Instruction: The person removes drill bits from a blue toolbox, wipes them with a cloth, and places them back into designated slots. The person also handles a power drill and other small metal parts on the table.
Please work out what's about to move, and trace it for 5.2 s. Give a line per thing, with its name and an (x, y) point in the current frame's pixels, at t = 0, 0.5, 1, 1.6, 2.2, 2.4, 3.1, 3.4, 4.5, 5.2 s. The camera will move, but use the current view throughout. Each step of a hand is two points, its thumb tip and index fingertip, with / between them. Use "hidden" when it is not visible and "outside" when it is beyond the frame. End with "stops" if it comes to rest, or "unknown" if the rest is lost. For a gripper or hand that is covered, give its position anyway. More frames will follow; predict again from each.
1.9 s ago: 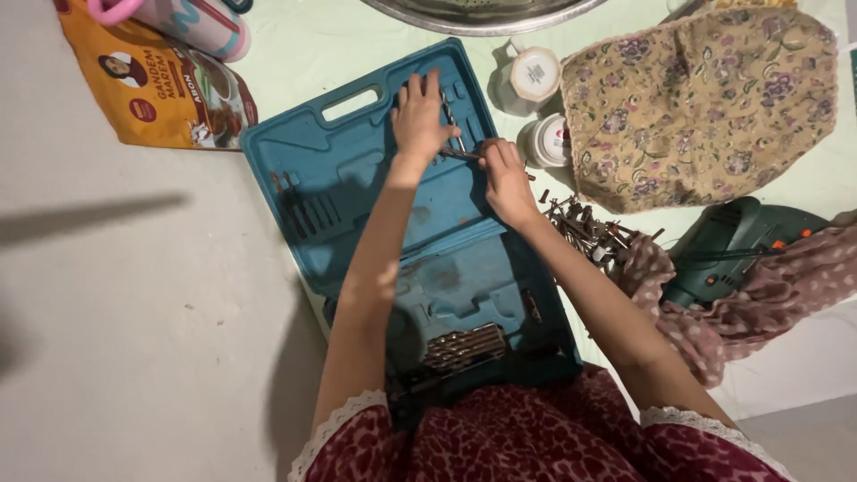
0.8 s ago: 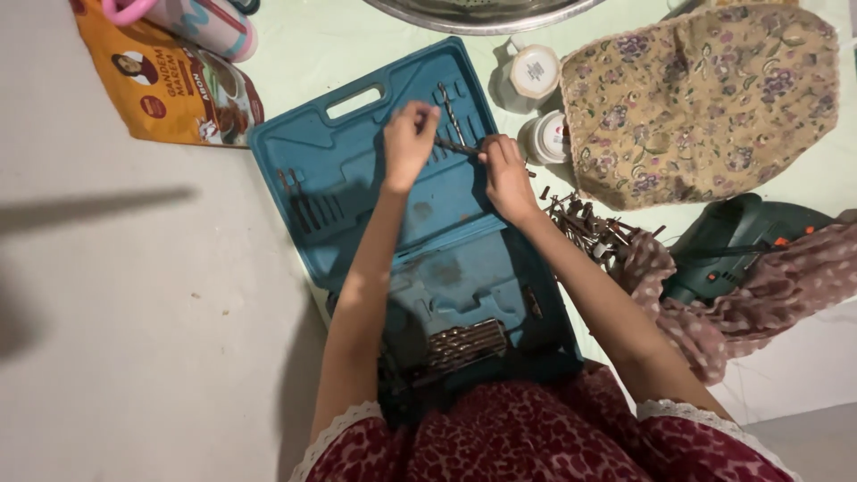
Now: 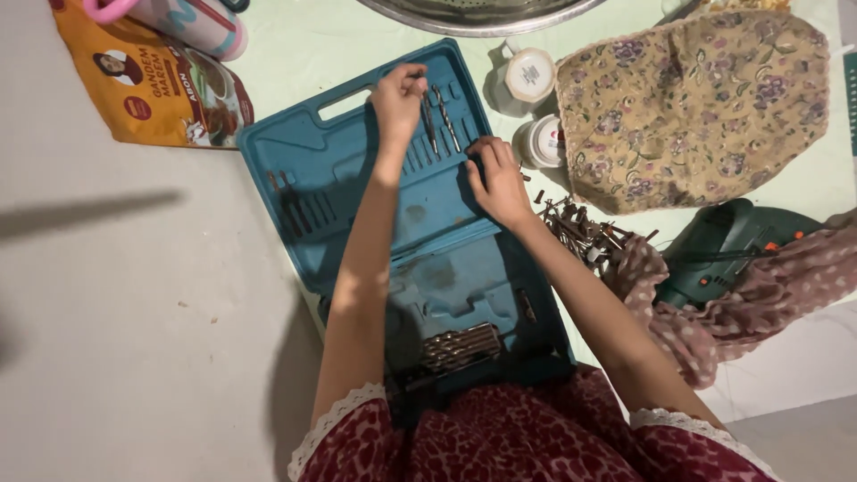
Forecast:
left hand: (422, 84)/(424, 69) (422, 108)/(409, 80) (441, 152)/(421, 113) (438, 155)/(423, 111) (432, 152)/(422, 99) (419, 121)/(403, 76) (427, 82)/(428, 63) (432, 93)/(422, 74) (435, 113)/(419, 91) (440, 143)/(432, 84)
right hand: (470, 165)/(470, 151) (469, 165)/(469, 150) (466, 163)/(468, 154) (465, 163)/(469, 154) (469, 164)/(470, 150) (471, 166)/(471, 150) (467, 164)/(468, 148) (469, 167)/(454, 141) (461, 172)/(448, 157) (464, 174)/(450, 145)

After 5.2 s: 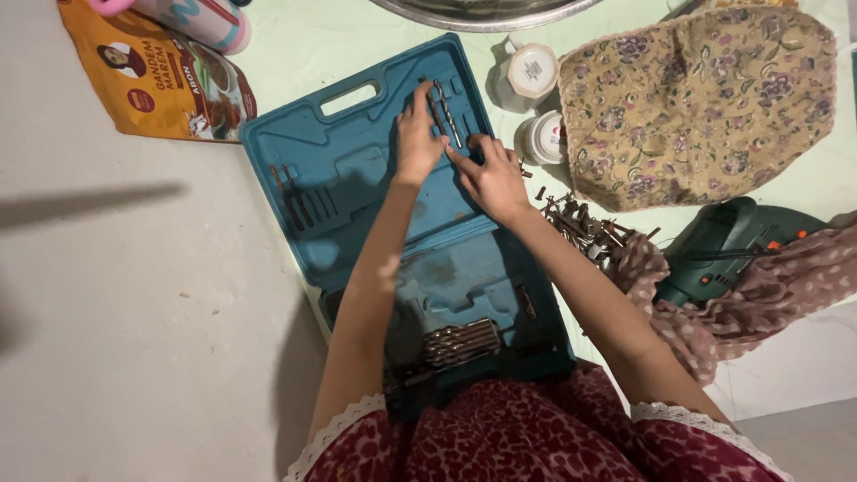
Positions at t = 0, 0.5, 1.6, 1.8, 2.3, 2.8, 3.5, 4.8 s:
pink polka-dot cloth: (731, 307) (731, 307) (731, 307) (731, 307) (731, 307) (757, 325) (841, 312) (831, 300)
left hand: (440, 144)/(433, 85) (439, 143)/(421, 83) (425, 128)/(418, 81) (428, 131)/(411, 72) (460, 209)/(449, 185) (466, 339)/(462, 311) (615, 345)/(614, 322) (636, 340)/(623, 327)
right hand: (464, 175)/(450, 146) (466, 178)/(451, 151) (473, 169)/(468, 141) (472, 170)/(467, 140) (468, 177)/(462, 152) (607, 320)/(652, 294) outside (800, 306)/(814, 301)

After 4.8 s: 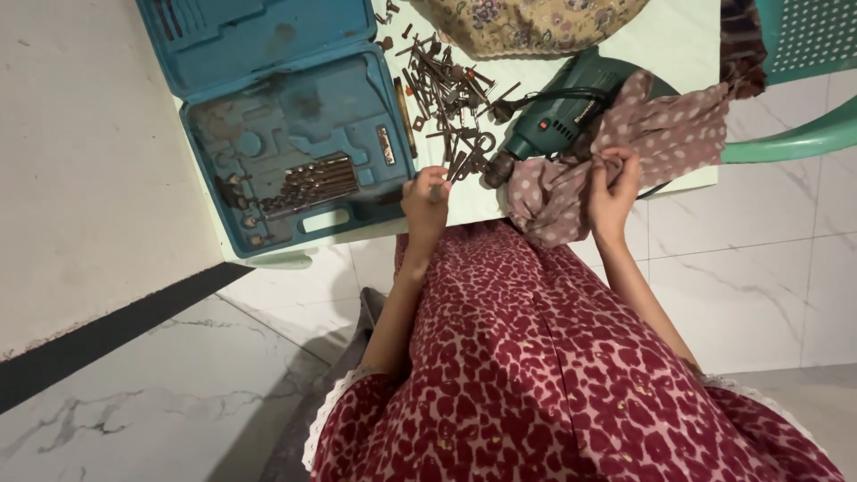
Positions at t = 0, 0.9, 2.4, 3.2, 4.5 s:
pink polka-dot cloth: (619, 158) (597, 171) (533, 247) (517, 259) (532, 233)
thin dark drill bit: (450, 171) (518, 184) (381, 252) (379, 245) (385, 234)
left hand: (452, 179)/(447, 172) (513, 182)/(524, 169) (372, 232)/(371, 238) (371, 228)/(367, 235) (378, 260)/(387, 241)
right hand: (594, 162)/(602, 154) (517, 201)/(524, 202) (394, 265)/(401, 269) (378, 270)/(387, 277) (463, 255)/(463, 243)

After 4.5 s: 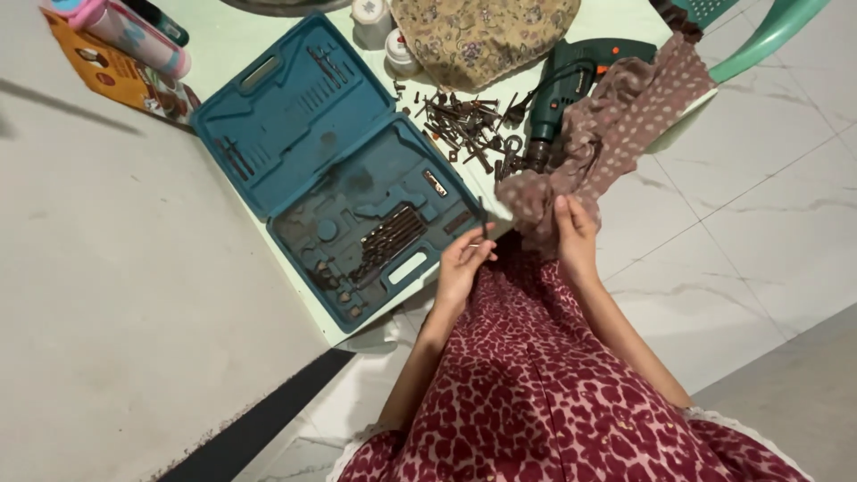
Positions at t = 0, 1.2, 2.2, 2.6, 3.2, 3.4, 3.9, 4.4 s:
pink polka-dot cloth: (603, 145) (597, 155) (613, 144) (621, 145) (644, 115) (652, 102) (665, 48) (643, 57)
thin dark drill bit: (483, 220) (481, 238) (493, 235) (502, 231) (435, 184) (457, 190) (487, 142) (495, 127)
left hand: (489, 242)/(488, 226) (488, 245)/(484, 238) (498, 238)/(493, 224) (504, 225)/(501, 222) (408, 172)/(416, 179) (441, 174)/(445, 177) (502, 166)/(471, 149) (497, 146)/(481, 120)
right hand: (556, 201)/(548, 198) (497, 251)/(507, 266) (503, 238)/(507, 236) (518, 235)/(518, 243) (559, 199)/(554, 190) (730, 10)/(699, 32) outside (587, 64)/(590, 36)

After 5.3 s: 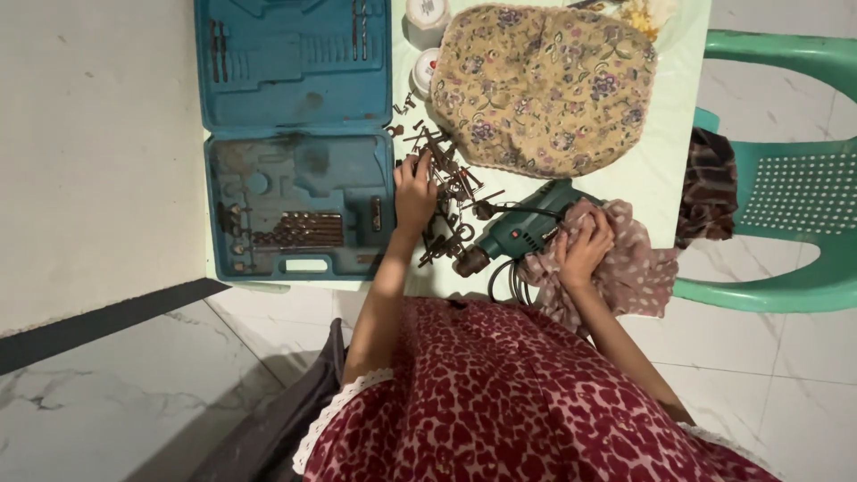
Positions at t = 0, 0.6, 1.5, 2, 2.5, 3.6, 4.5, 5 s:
pink polka-dot cloth: (603, 261) (603, 266) (600, 261) (602, 266) (603, 261) (611, 265) (597, 296) (595, 285)
long dark drill bit: hidden hidden hidden (509, 161) (509, 161) (494, 225) (488, 224) (474, 216)
left hand: (432, 183)/(430, 151) (425, 211)/(427, 196) (476, 174)/(442, 147) (466, 135)/(462, 101) (490, 181)/(500, 167) (486, 234)/(484, 217) (486, 223)/(481, 224) (478, 210)/(468, 219)
right hand: (561, 229)/(582, 214) (561, 228)/(582, 212) (557, 228)/(578, 213) (558, 229)/(581, 209) (555, 226)/(577, 207) (601, 224)/(621, 199) (495, 258)/(493, 234) (497, 255)/(505, 249)

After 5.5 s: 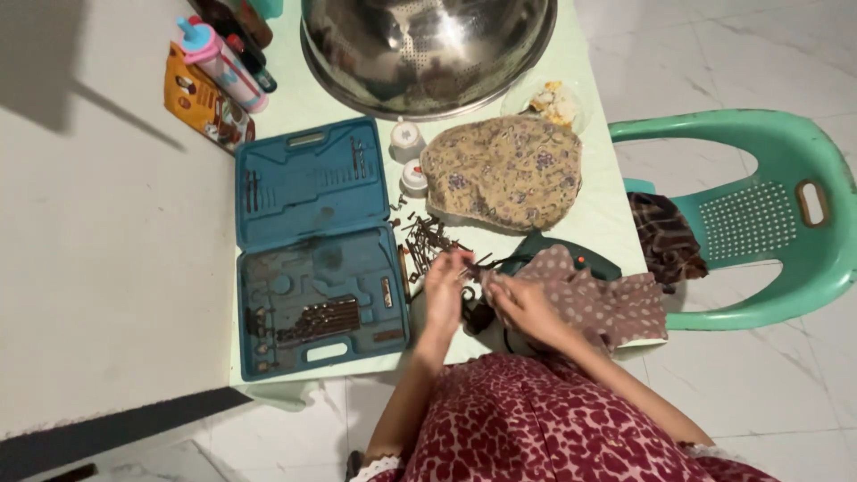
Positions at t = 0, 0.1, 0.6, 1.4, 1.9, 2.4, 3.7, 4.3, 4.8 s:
pink polka-dot cloth: (583, 297) (583, 300) (585, 292) (560, 293) (560, 296) (538, 303) (535, 307) (563, 311) (570, 302)
long dark drill bit: (474, 268) (454, 255) (494, 293) (478, 197) (471, 208) (433, 252) (421, 255) (460, 272) (472, 273)
left hand: (456, 253)/(462, 256) (425, 245)/(435, 245) (493, 303)/(501, 290) (477, 202)/(478, 192) (469, 208)/(467, 204) (424, 252)/(429, 250) (406, 245)/(405, 249) (444, 258)/(453, 259) (475, 284)/(474, 266)
right hand: (487, 291)/(488, 280) (493, 300)/(493, 290) (517, 255)/(510, 247) (483, 206)/(471, 205) (478, 221)/(470, 228) (437, 263)/(435, 271) (439, 282)/(444, 288) (469, 273)/(465, 270) (495, 254)/(489, 246)

